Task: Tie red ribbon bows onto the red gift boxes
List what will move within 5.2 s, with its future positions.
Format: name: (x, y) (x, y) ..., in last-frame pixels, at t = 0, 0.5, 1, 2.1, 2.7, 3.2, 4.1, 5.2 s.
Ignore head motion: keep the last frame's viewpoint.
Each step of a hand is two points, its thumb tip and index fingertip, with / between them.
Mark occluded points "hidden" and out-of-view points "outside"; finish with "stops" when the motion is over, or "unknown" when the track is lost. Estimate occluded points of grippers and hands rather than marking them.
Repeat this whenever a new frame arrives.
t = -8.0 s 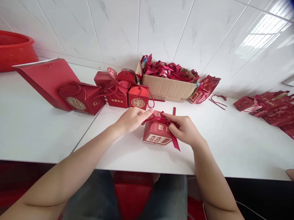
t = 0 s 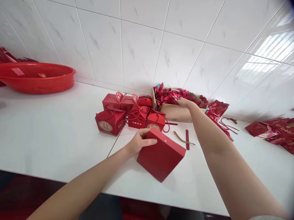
large plain red gift box: (161, 155) (160, 155) (160, 155) (171, 162) (167, 162) (168, 158) stops
white illustrated wedding card: hidden hidden (199, 90) (160, 152) (166, 150) (168, 148) (170, 148) (171, 151)
left hand: (157, 141)/(159, 138) (156, 140)/(159, 137) (156, 139)/(158, 135) (161, 144)/(160, 131) (169, 140)/(172, 134) (158, 140)/(158, 132) (161, 138)/(157, 128) (166, 140)/(165, 136)

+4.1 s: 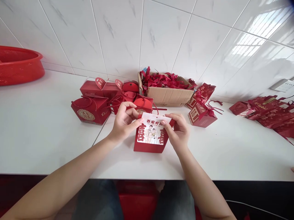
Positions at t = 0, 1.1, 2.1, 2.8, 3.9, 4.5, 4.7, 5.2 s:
large plain red gift box: (152, 138) (152, 138) (152, 138) (152, 139) (143, 133) (146, 132) (144, 133) (137, 132)
gold strap with stud: (168, 123) (168, 123) (168, 123) (168, 123) (168, 123) (170, 129) (156, 130) (159, 133)
white illustrated wedding card: (153, 130) (154, 132) (154, 131) (153, 132) (143, 127) (147, 127) (147, 129) (148, 139)
left hand: (144, 120)/(139, 111) (148, 122)/(149, 118) (150, 122)/(149, 118) (150, 122)/(146, 120) (144, 118)/(142, 118) (149, 119)/(145, 118) (150, 120)/(146, 119) (152, 130)/(153, 128)
right hand: (163, 121)/(165, 116) (164, 123)/(167, 119) (164, 123)/(167, 120) (159, 123)/(167, 122) (169, 113)/(171, 112) (169, 123)/(168, 122) (154, 127)/(151, 127) (157, 130)/(154, 131)

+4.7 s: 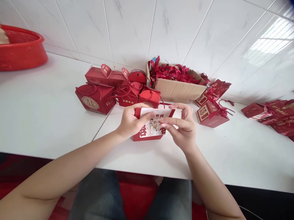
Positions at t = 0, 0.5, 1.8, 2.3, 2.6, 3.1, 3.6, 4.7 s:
large plain red gift box: (150, 128) (144, 125) (143, 127) (143, 128) (142, 127) (141, 127) (141, 127) (161, 119)
gold strap with stud: (163, 126) (165, 129) (165, 132) (163, 132) (166, 132) (163, 134) (160, 135) (174, 146)
white illustrated wedding card: (153, 123) (154, 134) (152, 136) (152, 137) (152, 138) (151, 140) (149, 141) (157, 111)
left hand: (158, 114)/(153, 113) (160, 125)/(161, 123) (161, 129)/(159, 128) (161, 129)/(160, 127) (161, 129)/(162, 125) (159, 129)/(156, 129) (159, 129)/(156, 130) (170, 137)/(173, 139)
right hand: (162, 122)/(159, 121) (164, 126)/(162, 127) (167, 132)/(164, 132) (167, 131)/(164, 133) (168, 130)/(164, 131) (168, 132)/(164, 132) (165, 135)/(160, 136) (181, 139)/(182, 139)

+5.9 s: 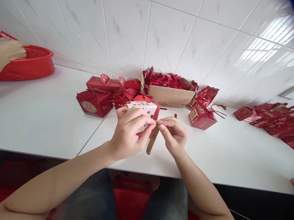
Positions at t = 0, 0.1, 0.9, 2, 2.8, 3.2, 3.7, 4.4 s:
large plain red gift box: (149, 119) (149, 119) (149, 119) (141, 125) stops
gold strap with stud: (153, 139) (152, 134) (151, 134) (153, 125) (149, 127) (149, 128) (151, 131) (147, 131)
white illustrated wedding card: (144, 112) (144, 112) (144, 112) (143, 117) (143, 118) (142, 117) (143, 121) (143, 121)
left hand: (153, 124)/(154, 127) (152, 124)/(153, 127) (147, 128)/(147, 132) (140, 117)/(136, 99) (139, 118)/(129, 102) (137, 116)/(130, 107) (139, 117)/(134, 110) (138, 117)/(136, 110)
right hand: (159, 127)/(158, 126) (159, 129)/(158, 126) (152, 134)/(153, 131) (160, 119)/(161, 117) (157, 120)/(157, 119) (157, 121)/(157, 120) (157, 121)/(156, 120) (157, 121)/(155, 122)

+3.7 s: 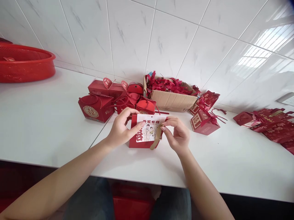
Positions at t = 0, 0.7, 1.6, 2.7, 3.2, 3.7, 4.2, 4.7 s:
white illustrated wedding card: (149, 128) (148, 127) (147, 128) (148, 128) (149, 128) (149, 130) (149, 131) (150, 135)
left hand: (145, 124)/(140, 116) (144, 123)/(142, 116) (148, 124)/(142, 116) (148, 124)/(143, 114) (151, 125)/(142, 120) (152, 127)/(144, 123) (152, 129)/(144, 127) (152, 135)/(149, 131)
right hand: (163, 128)/(163, 127) (163, 127)/(162, 129) (164, 126)/(165, 125) (160, 128)/(160, 130) (158, 124)/(156, 126) (159, 123)/(158, 123) (158, 127)/(158, 126) (158, 131)/(160, 133)

